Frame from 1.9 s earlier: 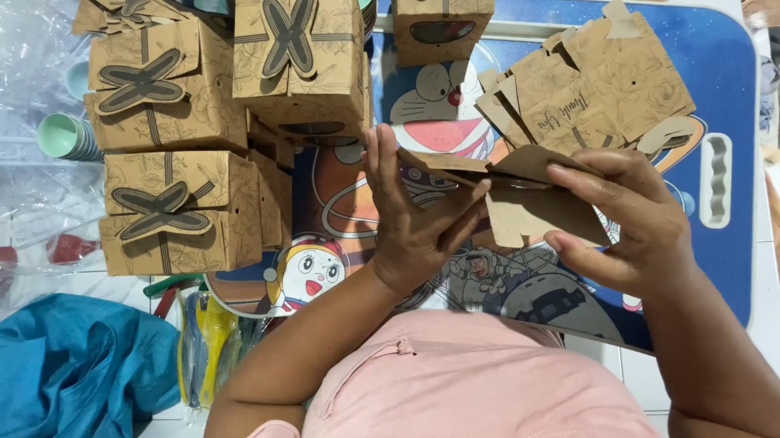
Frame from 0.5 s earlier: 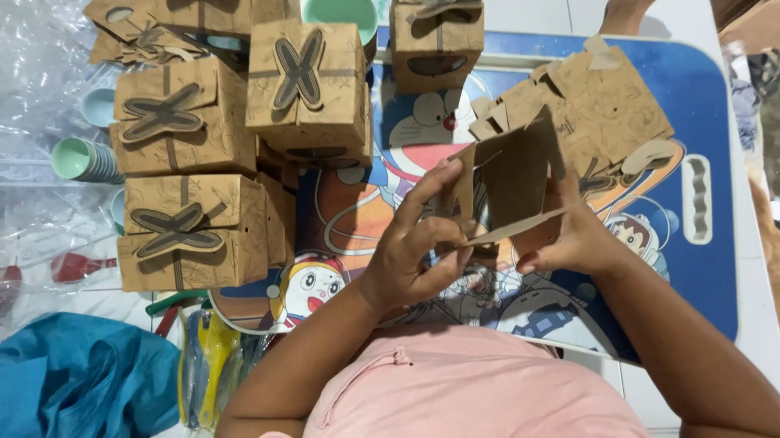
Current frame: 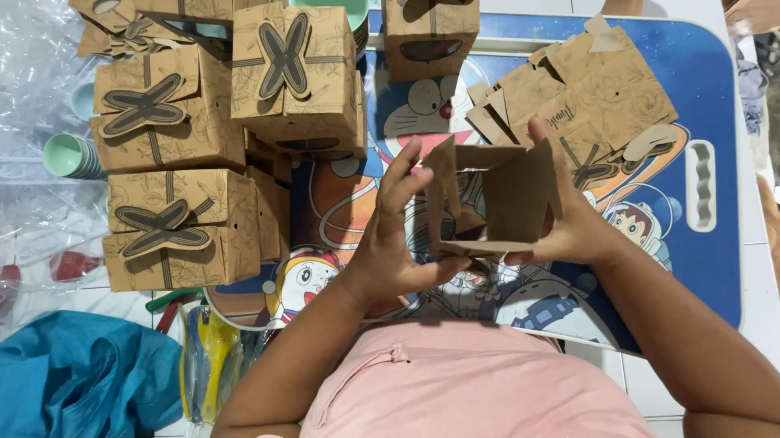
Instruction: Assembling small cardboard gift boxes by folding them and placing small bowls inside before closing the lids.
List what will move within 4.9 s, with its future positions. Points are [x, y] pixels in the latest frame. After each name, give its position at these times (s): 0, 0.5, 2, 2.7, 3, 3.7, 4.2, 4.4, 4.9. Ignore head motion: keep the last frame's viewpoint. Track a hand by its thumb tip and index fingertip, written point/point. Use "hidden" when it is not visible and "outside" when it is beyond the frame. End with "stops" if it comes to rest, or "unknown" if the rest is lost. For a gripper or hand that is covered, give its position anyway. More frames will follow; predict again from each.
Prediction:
brown cardboard gift box: [490, 201] [481, 209] [472, 189] [484, 207] [499, 219] [510, 233] [502, 228] stops
left hand: [469, 259]/[431, 174] [467, 255]/[419, 162] [460, 248]/[422, 168] [480, 262]/[469, 201] [481, 280]/[482, 220] [479, 294]/[488, 235] [484, 291]/[493, 228] [488, 287]/[496, 227] [487, 287]/[481, 212]
right hand: [510, 262]/[541, 117] [506, 263]/[522, 134] [541, 245]/[533, 203] [560, 254]/[539, 201] [588, 260]/[545, 197] [585, 229]/[537, 167] [539, 219]/[530, 179] [535, 221]/[529, 179] [541, 217]/[534, 181]

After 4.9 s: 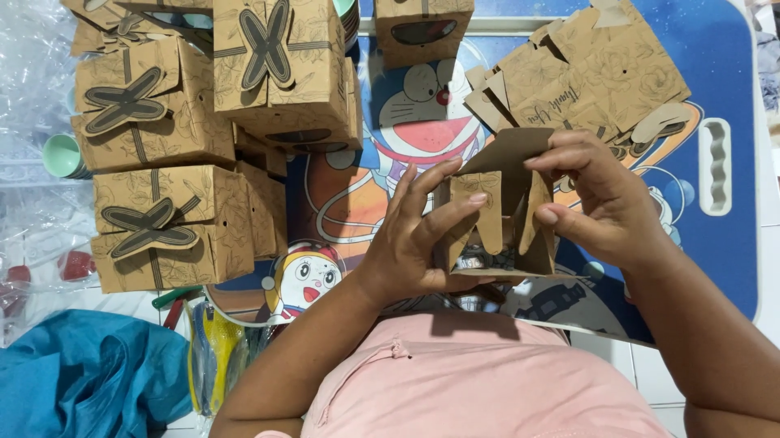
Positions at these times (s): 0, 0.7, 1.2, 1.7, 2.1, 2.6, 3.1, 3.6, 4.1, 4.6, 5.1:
brown cardboard gift box: [497, 217] [500, 219] [494, 211] [488, 191] [502, 212] [508, 220] [506, 216] [495, 230] [491, 230] [502, 224] [517, 221]
left hand: [487, 281]/[478, 203] [506, 296]/[485, 220] [465, 239]/[430, 205] [474, 259]/[446, 191] [492, 272]/[449, 168] [495, 284]/[493, 202] [496, 282]/[499, 209] [498, 291]/[509, 226] [491, 285]/[502, 227] [504, 284]/[518, 228] [495, 284]/[493, 222]
right hand: [542, 206]/[534, 169] [556, 253]/[534, 190] [583, 223]/[564, 188] [551, 225]/[565, 226] [554, 278]/[551, 253] [557, 281]/[537, 238] [546, 300]/[517, 273] [538, 252]/[521, 237] [521, 275]/[505, 257] [531, 299]/[538, 204] [595, 258]/[560, 180]

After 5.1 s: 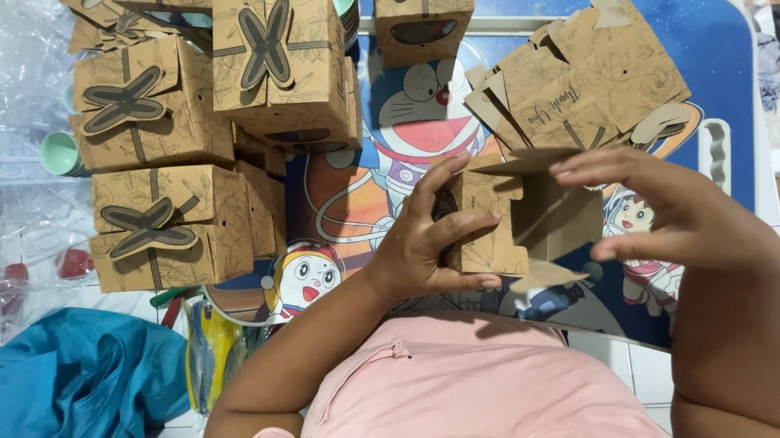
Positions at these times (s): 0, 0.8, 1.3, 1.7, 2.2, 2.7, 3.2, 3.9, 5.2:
brown cardboard gift box: [518, 221] [500, 221] [501, 223] [501, 218] [497, 214] stops
left hand: [496, 285]/[495, 223] [498, 287]/[503, 226] [498, 287]/[508, 242] [500, 275]/[513, 241] [496, 262]/[507, 216] [495, 269]/[503, 242] [494, 266]/[498, 243] [499, 271]/[504, 242] [491, 264]/[508, 222]
right hand: [596, 259]/[562, 181] [535, 219]/[521, 166] [537, 201]/[514, 144] [532, 204]/[510, 152] [528, 274]/[520, 149] [528, 265]/[512, 158] [538, 243]/[545, 192] [538, 247]/[523, 203] [532, 250]/[523, 188]

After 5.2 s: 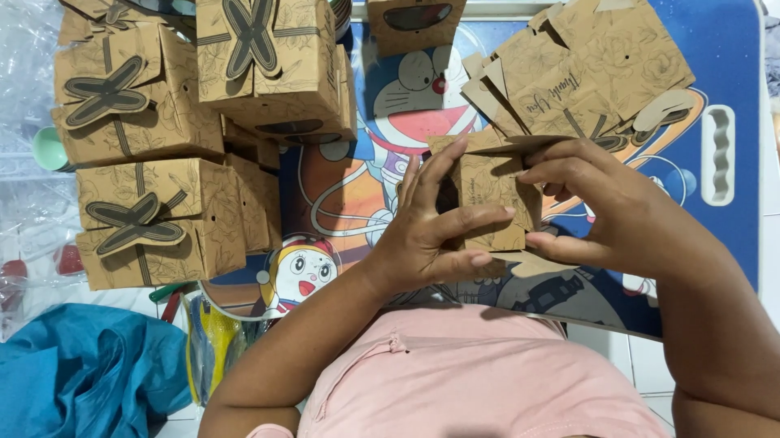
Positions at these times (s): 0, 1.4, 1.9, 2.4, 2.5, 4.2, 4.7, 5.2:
brown cardboard gift box: [494, 203] [494, 214] [495, 214] [493, 214] [493, 214] [475, 192] stops
left hand: [488, 258]/[506, 214] [496, 272]/[492, 200] [497, 269]/[484, 184] [497, 268]/[479, 176] [498, 269]/[480, 177] [494, 254]/[474, 185] [496, 253]/[471, 179] [503, 247]/[477, 187]
right hand: [530, 243]/[520, 178] [536, 193]/[527, 191] [533, 206]/[528, 198] [522, 209]/[525, 200] [515, 210]/[527, 200] unknown

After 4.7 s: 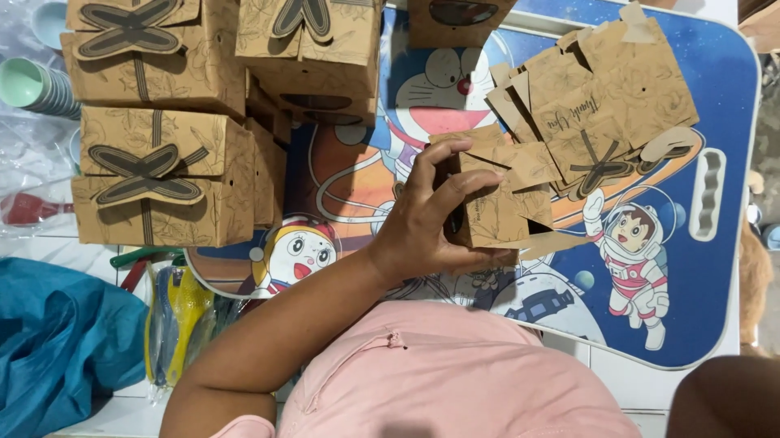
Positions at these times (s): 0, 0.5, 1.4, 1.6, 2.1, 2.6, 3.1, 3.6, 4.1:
brown cardboard gift box: [500, 195] [500, 193] [504, 204] [504, 205] [494, 193] [508, 214] [511, 200] [516, 217] [503, 223]
left hand: [508, 258]/[498, 182] [514, 253]/[501, 190] [508, 265]/[501, 185] [507, 263]/[506, 188] [420, 155]/[474, 152] [445, 165]/[452, 127] [439, 185]/[452, 129] [446, 209]/[469, 204] [488, 275]/[486, 154]

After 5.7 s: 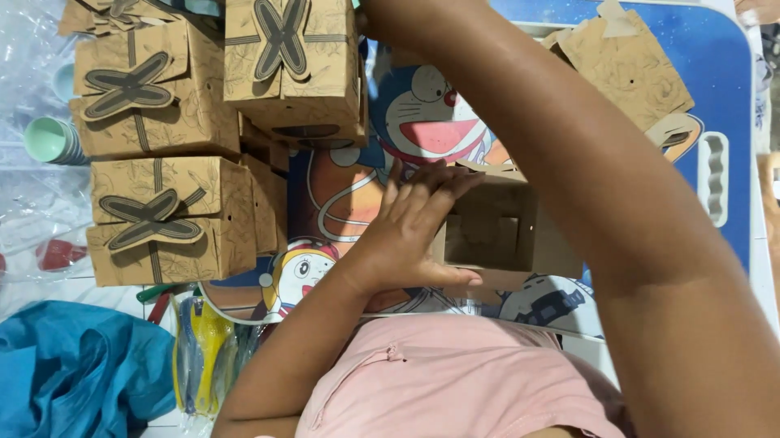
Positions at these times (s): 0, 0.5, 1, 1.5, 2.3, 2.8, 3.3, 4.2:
brown cardboard gift box: [494, 226] [484, 242] [489, 229] [495, 233] [495, 237] stops
stack of bowls with mint green top bowl: [360, 15] [389, 23] [420, 31] [453, 40] [474, 132] stops
small pale pink bowl: hidden hidden hidden [353, 27] [353, 27] [351, 30] [397, 99] [487, 235]
left hand: [477, 285]/[477, 177] [478, 287]/[475, 183] [476, 287]/[478, 178] [471, 292]/[477, 186] [474, 296]/[479, 186] [476, 298]/[487, 195] [480, 303]/[478, 190] [285, 170]/[287, 155]

